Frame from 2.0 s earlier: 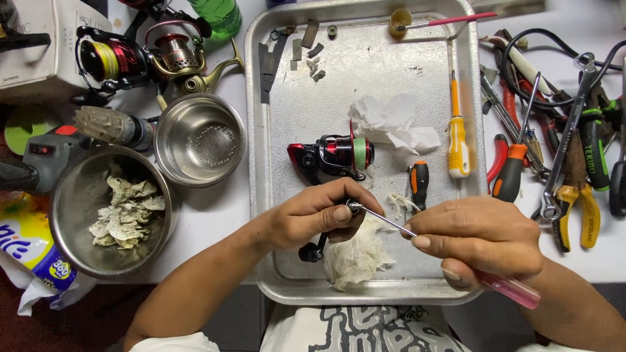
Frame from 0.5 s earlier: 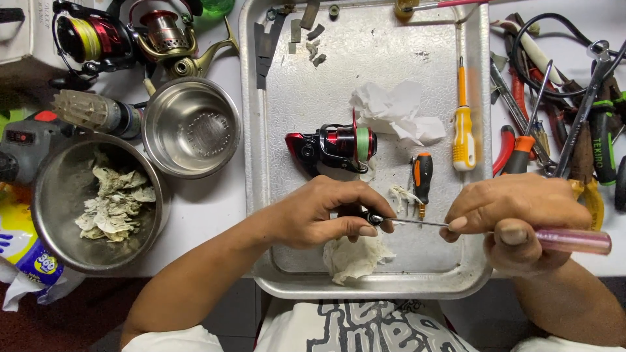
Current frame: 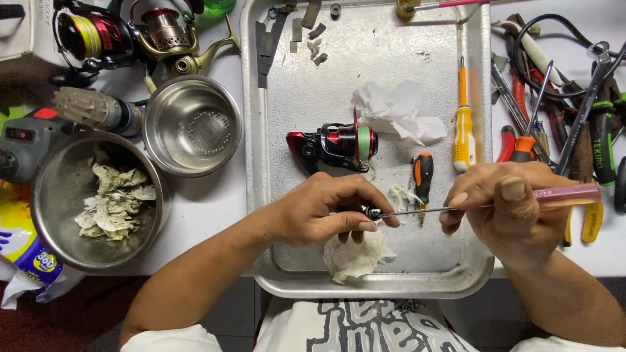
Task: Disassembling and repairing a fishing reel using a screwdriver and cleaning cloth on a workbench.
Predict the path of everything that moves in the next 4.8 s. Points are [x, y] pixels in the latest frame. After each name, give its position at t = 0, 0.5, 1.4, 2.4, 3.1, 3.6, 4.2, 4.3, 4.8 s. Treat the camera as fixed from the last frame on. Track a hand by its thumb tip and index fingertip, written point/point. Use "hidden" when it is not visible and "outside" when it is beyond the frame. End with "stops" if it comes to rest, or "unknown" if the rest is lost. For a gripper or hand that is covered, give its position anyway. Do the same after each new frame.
pink-handled screwdriver: [491, 205] [486, 203] [487, 194] [483, 198] [482, 197] [481, 197] [489, 208] stops
black reel crank handle: [360, 212] [350, 213] [362, 226] [373, 220] [371, 219] [370, 217] [373, 221] [373, 222] [374, 216]
left hand: [374, 225]/[388, 213] [371, 219]/[380, 200] [373, 217]/[378, 198] [381, 227]/[384, 208] stops
right hand: [510, 185]/[460, 199] [504, 188]/[455, 199] [516, 171]/[463, 189] [509, 181]/[460, 195] [506, 179]/[459, 196] [510, 182]/[460, 194] [525, 198]/[464, 203] [514, 200]/[462, 205] [512, 201]/[461, 209]

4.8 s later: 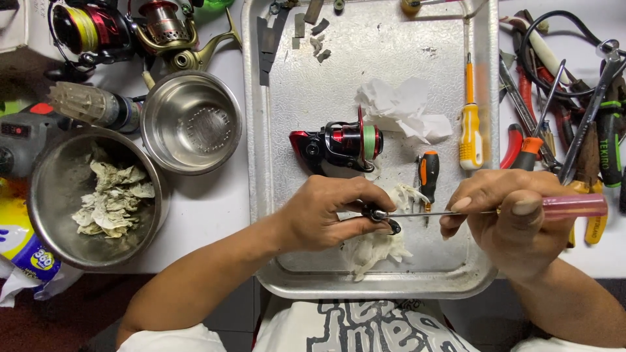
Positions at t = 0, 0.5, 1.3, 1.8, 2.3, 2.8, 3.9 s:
pink-handled screwdriver: [493, 211] [486, 208] [487, 214] [490, 218] [492, 232] [486, 223] [466, 213]
black reel crank handle: [378, 216] [379, 211] [365, 223] [361, 227] [356, 222] [355, 226] [354, 243]
large stained crumpled tissue: [373, 250] [373, 250] [343, 261] [323, 269] stops
left hand: [386, 230]/[390, 208] [385, 223]/[387, 202] [380, 223]/[394, 213] [375, 227]/[404, 192] [378, 234]/[404, 197] [371, 241]/[386, 214] [365, 258]/[390, 246]
right hand: [522, 203]/[467, 210] [510, 200]/[464, 204] [500, 209]/[461, 202] [500, 214]/[461, 208] [477, 244]/[482, 246] [485, 226]/[482, 217] [460, 214]/[466, 213]

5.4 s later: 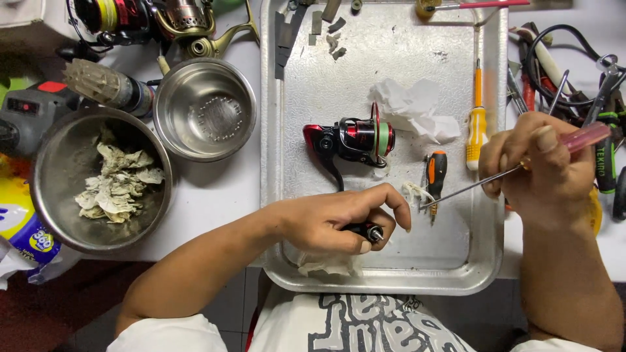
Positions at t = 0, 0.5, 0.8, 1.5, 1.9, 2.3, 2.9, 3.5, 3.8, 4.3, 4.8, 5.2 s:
pink-handled screwdriver: [518, 167] [512, 168] [468, 144] [489, 160] [477, 158] [470, 157] [472, 174] [491, 183] [519, 178] [530, 189] [575, 172] [430, 198]
black reel crank handle: [363, 231] [378, 250] [365, 190] [366, 179] [372, 200] [378, 205] [384, 211] [366, 197] [357, 189] [354, 188] [349, 189] [350, 191]
small twisted tissue scrap: [417, 193] [417, 193] [417, 193] [418, 195] [409, 193] [396, 193] [390, 202] [390, 201] [399, 203] [411, 201] [399, 195] [391, 190]
left hand: [362, 246]/[403, 229] [362, 255]/[408, 253] [387, 195]/[391, 173] [376, 190]/[386, 170] [393, 216]/[397, 195] [384, 206]/[379, 189] [371, 190]/[383, 189] [387, 204]/[388, 202] [389, 202]/[379, 203] [395, 206]/[399, 200] [393, 202]/[388, 172] [389, 201]/[390, 173]
right hand: [540, 134]/[514, 164] [529, 146]/[515, 174] [445, 149]/[453, 147] [492, 128]/[495, 126] [475, 130]/[474, 129] [474, 130]/[471, 127] [475, 141]/[474, 134] [519, 144]/[508, 135] [562, 141]/[545, 131] [566, 156]/[548, 146] outside/[612, 133] [414, 182]/[427, 149]

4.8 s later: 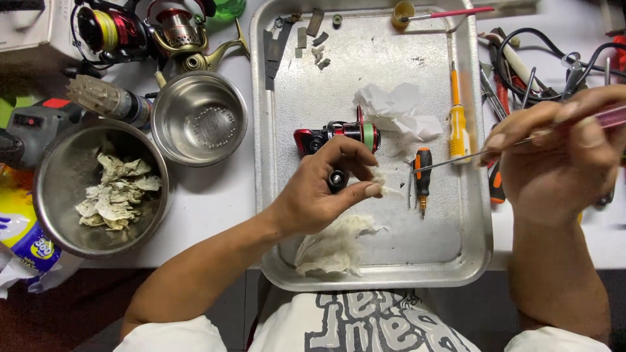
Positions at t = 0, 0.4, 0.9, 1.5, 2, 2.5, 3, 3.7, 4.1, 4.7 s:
pink-handled screwdriver: [523, 141] [405, 179] [390, 218] stops
black reel crank handle: [336, 181] [337, 183] [342, 188] [343, 188] [353, 195] [368, 195] [366, 194] [367, 197] [366, 197] [365, 183]
small twisted tissue scrap: [383, 186] [374, 181] [385, 186] [380, 189] [378, 187] [383, 188] [380, 181] [370, 186] [372, 195] [379, 185]
left hand: [377, 191]/[371, 163] [373, 190]/[373, 164] [375, 191]/[376, 164] [379, 192]/[371, 163] [369, 190]/[379, 159] [361, 203]/[388, 153] [357, 196]/[387, 153] [363, 209]/[388, 164] [371, 204]/[388, 162] [374, 200]/[385, 156]
right hand: [579, 122]/[565, 115] [399, 175]/[409, 143] [386, 202]/[384, 169] [390, 193]/[381, 185] [386, 189]/[385, 184] [381, 196]/[379, 194] [390, 191]/[378, 195] [386, 202]/[373, 191] [383, 206]/[380, 194] [390, 194]/[392, 182]

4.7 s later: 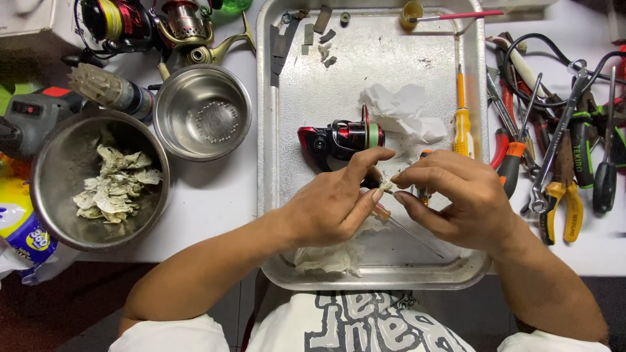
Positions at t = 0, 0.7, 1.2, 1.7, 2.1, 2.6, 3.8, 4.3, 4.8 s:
pink-handled screwdriver: [399, 223] [399, 223] [399, 223] [377, 212] [481, 184] [452, 178] [420, 177] [420, 179] [408, 193]
black reel crank handle: [371, 183] [372, 211] [374, 207] [352, 182] [347, 160] [343, 147] [352, 154] [361, 167] [351, 173]
small twisted tissue scrap: [386, 185] [384, 213] [393, 207] [382, 175] [370, 155] [366, 143] [372, 151] [377, 164] [372, 176]
left hand: [379, 200]/[392, 156] [379, 225]/[402, 178] [385, 219]/[409, 164] [368, 187]/[381, 166] [356, 168]/[369, 148] [352, 158]/[362, 136] [359, 159]/[366, 142] [364, 171]/[375, 159] [359, 186]/[372, 171]
right hand: [396, 194]/[399, 182] [395, 216]/[386, 206] [405, 206]/[399, 197] [378, 224]/[397, 213] [469, 200]/[461, 179] [446, 203]/[448, 194] [417, 177]/[387, 153] [424, 175]/[382, 167] [414, 191]/[376, 180]

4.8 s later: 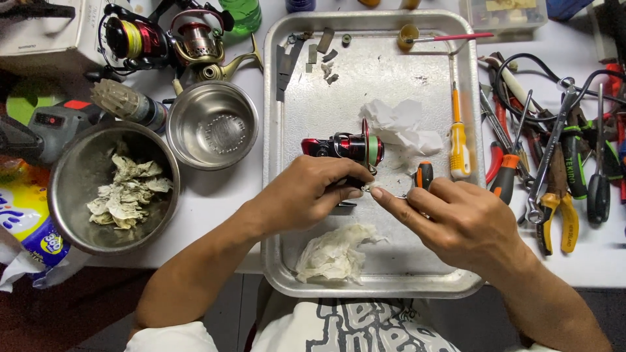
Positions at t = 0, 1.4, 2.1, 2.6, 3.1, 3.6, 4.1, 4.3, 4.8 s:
pink-handled screwdriver: [403, 198] [420, 193] [436, 203] hidden hidden hidden [405, 186] [409, 194] [418, 215]
black reel crank handle: [351, 183] [346, 181] [344, 187] [346, 168] [349, 144] [346, 151] [338, 149] [322, 135] [359, 163]
small twisted tissue scrap: [371, 186] [391, 174] [383, 179] [377, 179] [374, 181] [379, 178] [372, 171] [362, 153] [394, 188]
left hand: [359, 195]/[371, 180] [342, 216]/[376, 151] [370, 195]/[376, 173] [368, 190]/[372, 170] [368, 183]/[366, 174] [363, 183]/[370, 172] [359, 161]/[366, 162] [342, 147]/[344, 148] [376, 181]/[381, 178]
right hand: [411, 199]/[375, 189] [416, 197]/[394, 174] [410, 199]/[388, 178] [415, 197]/[382, 182] [412, 195]/[382, 182] [410, 196]/[385, 178] [407, 186]/[376, 172] [416, 182]/[395, 164] [403, 191]/[389, 185]

